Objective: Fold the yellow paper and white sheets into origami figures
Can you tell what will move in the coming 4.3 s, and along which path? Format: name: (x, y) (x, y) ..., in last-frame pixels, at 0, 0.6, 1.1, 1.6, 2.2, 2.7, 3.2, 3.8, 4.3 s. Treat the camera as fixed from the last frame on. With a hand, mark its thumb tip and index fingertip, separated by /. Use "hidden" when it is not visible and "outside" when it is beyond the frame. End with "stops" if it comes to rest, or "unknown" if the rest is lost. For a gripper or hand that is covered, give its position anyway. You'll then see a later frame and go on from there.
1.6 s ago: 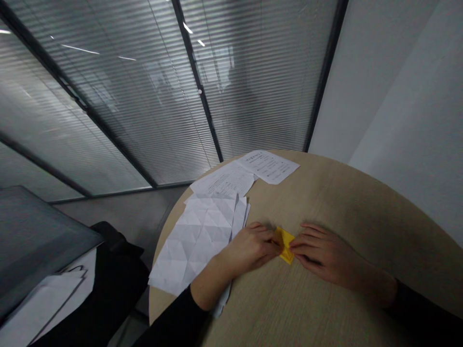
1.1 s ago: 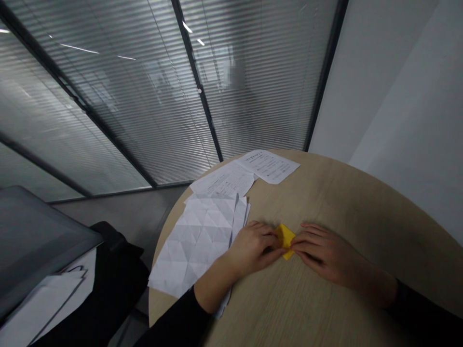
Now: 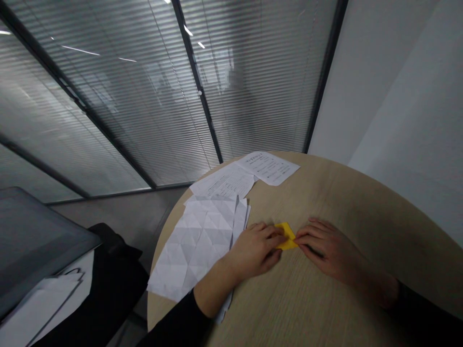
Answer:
left hand: (281, 253)/(289, 242) (280, 251)/(287, 247) (281, 252)/(286, 248) (281, 249)/(286, 249) (278, 242)/(284, 232) (269, 241)/(284, 228) (272, 243)/(283, 231) (277, 243)/(276, 229) (274, 244)/(276, 237)
right hand: (302, 242)/(295, 247) (315, 254)/(293, 252) (315, 251)/(295, 249) (311, 259)/(289, 253) (308, 266)/(282, 255) (308, 271)/(280, 252) (300, 245)/(290, 227) (287, 242)/(279, 226) (289, 244)/(280, 228)

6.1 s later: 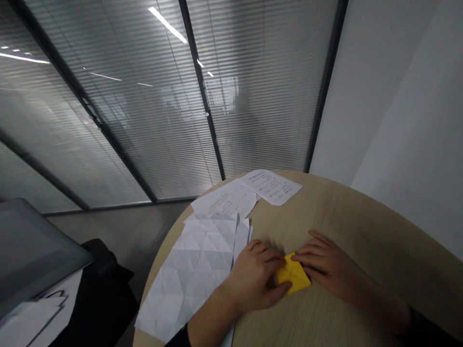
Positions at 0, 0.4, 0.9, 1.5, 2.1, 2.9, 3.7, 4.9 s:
yellow origami paper: (294, 275) (293, 269) (292, 265) (290, 271) (289, 274) (290, 278) (290, 280) (292, 275)
left hand: (292, 290)/(289, 272) (289, 282)/(292, 276) (279, 261)/(283, 262) (274, 263)/(277, 265) (273, 265)/(277, 267) (284, 277)/(278, 278) (285, 282)/(280, 274) (289, 265)/(287, 275)
right hand: (303, 264)/(290, 263) (303, 260)/(293, 264) (302, 255)/(299, 256) (299, 260)/(293, 262) (303, 267)/(294, 273) (303, 273)/(295, 277) (297, 275)/(294, 274) (299, 267)/(294, 272)

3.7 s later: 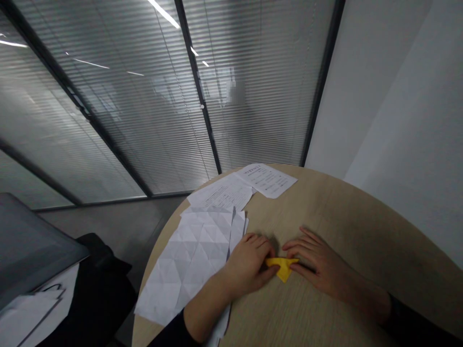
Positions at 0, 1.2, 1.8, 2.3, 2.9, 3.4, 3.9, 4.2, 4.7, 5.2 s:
yellow origami paper: (283, 267) (284, 262) (286, 265) (286, 263) (286, 261) (286, 261) (287, 261) (286, 259) (287, 257) (285, 255)
left hand: (278, 269)/(273, 262) (282, 254)/(280, 263) (283, 259)/(279, 264) (281, 258)/(280, 260) (279, 255)/(281, 259) (277, 252)/(279, 258) (279, 253)/(279, 259) (277, 251)/(280, 255) (279, 250)/(278, 254) (275, 246)/(273, 252)
right hand: (290, 263)/(287, 262) (291, 255)/(287, 260) (291, 255)/(286, 261) (291, 254)/(289, 260) (289, 251)/(288, 256) (289, 250)/(287, 255) (288, 253)/(288, 256) (289, 251)/(289, 255) (289, 250)/(290, 254) (292, 247)/(290, 251)

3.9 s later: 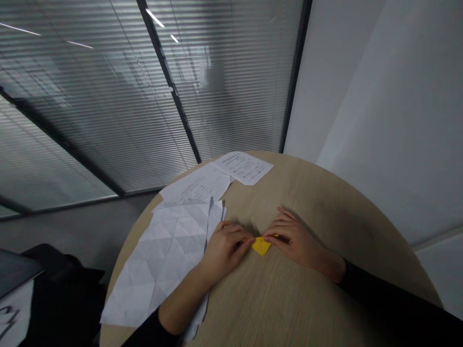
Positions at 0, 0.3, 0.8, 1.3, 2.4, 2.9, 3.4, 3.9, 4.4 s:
yellow origami paper: (262, 246) (261, 244) (262, 242) (261, 240) (258, 235) (247, 225) (250, 218) stops
left hand: (254, 239)/(255, 245) (252, 238)/(256, 241) (253, 236)/(254, 240) (250, 233)/(249, 239) (250, 231)/(249, 230) (252, 230)/(246, 237) (251, 225)/(248, 229) (252, 227)/(250, 231) (252, 221)/(251, 227)
right hand: (263, 237)/(263, 241) (264, 235)/(264, 239) (264, 235)/(265, 239) (267, 232)/(265, 236) (262, 233)/(259, 234) (256, 234)/(250, 231) (258, 226)/(253, 223) (255, 229)/(250, 223) (254, 224)/(252, 224)

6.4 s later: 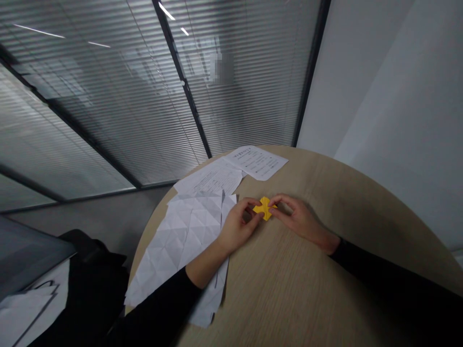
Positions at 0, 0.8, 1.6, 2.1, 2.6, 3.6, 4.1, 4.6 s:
left hand: (262, 214)/(261, 208) (269, 217)/(263, 223) (263, 210)/(264, 212) (266, 211)/(267, 213) (253, 201)/(254, 205) (271, 223)/(261, 205) (266, 216)/(261, 208) (265, 215)/(261, 211)
right hand: (270, 208)/(270, 207) (266, 211)/(266, 213) (268, 209)/(267, 212) (268, 210)/(270, 215) (276, 201)/(276, 203) (277, 204)/(278, 204) (273, 211)/(274, 206) (271, 214)/(272, 215)

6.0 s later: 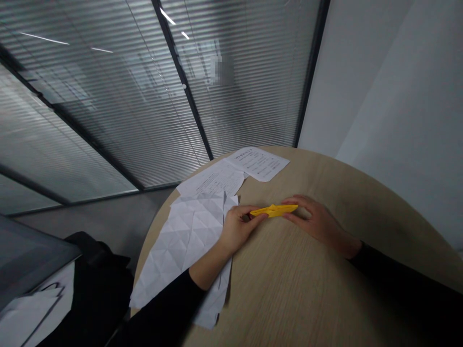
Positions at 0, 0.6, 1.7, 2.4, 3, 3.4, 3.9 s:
yellow origami paper: (273, 210) (273, 216) (273, 223) (274, 227) (295, 194) (324, 182) (326, 182)
left hand: (268, 216)/(267, 212) (270, 219)/(270, 212) (266, 228)/(272, 220) (271, 226)/(272, 225) (264, 216)/(264, 211) (267, 220)/(269, 215) (267, 221)/(270, 218)
right hand: (284, 213)/(281, 206) (287, 213)/(284, 216) (284, 216)/(278, 217) (277, 233)/(275, 225) (308, 197)/(304, 193) (335, 185)/(335, 180) (335, 186)/(334, 182)

